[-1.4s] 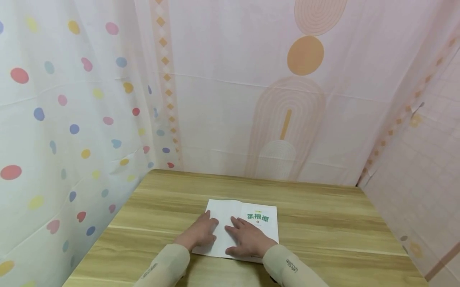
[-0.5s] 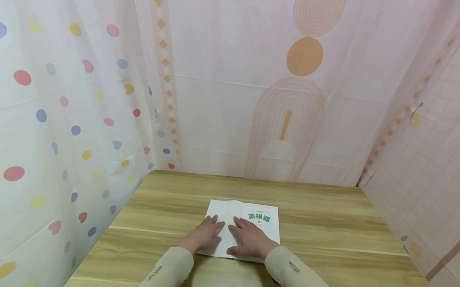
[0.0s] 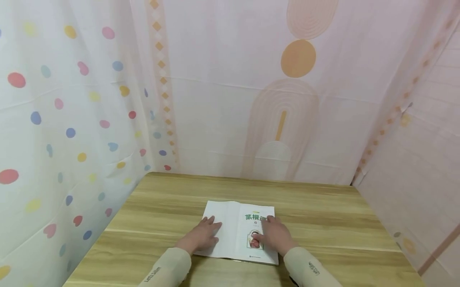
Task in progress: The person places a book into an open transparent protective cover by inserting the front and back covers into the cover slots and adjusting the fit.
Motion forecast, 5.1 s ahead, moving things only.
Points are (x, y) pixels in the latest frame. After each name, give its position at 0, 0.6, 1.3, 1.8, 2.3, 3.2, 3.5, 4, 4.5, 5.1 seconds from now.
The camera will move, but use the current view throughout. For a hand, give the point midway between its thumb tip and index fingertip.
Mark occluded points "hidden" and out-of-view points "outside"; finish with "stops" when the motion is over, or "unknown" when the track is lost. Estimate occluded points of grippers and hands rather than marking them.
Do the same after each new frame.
paperback book: (237, 231) (238, 231) (238, 231) (238, 229) (237, 228) (233, 226) (229, 224) stops
right hand: (247, 227) (257, 222) (264, 216) (257, 206) (248, 201) (234, 199) (232, 203) (236, 207) (242, 208) (240, 209)

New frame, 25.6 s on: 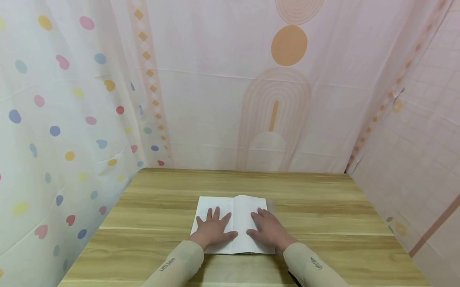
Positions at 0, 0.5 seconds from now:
right hand: (240, 219) (263, 209)

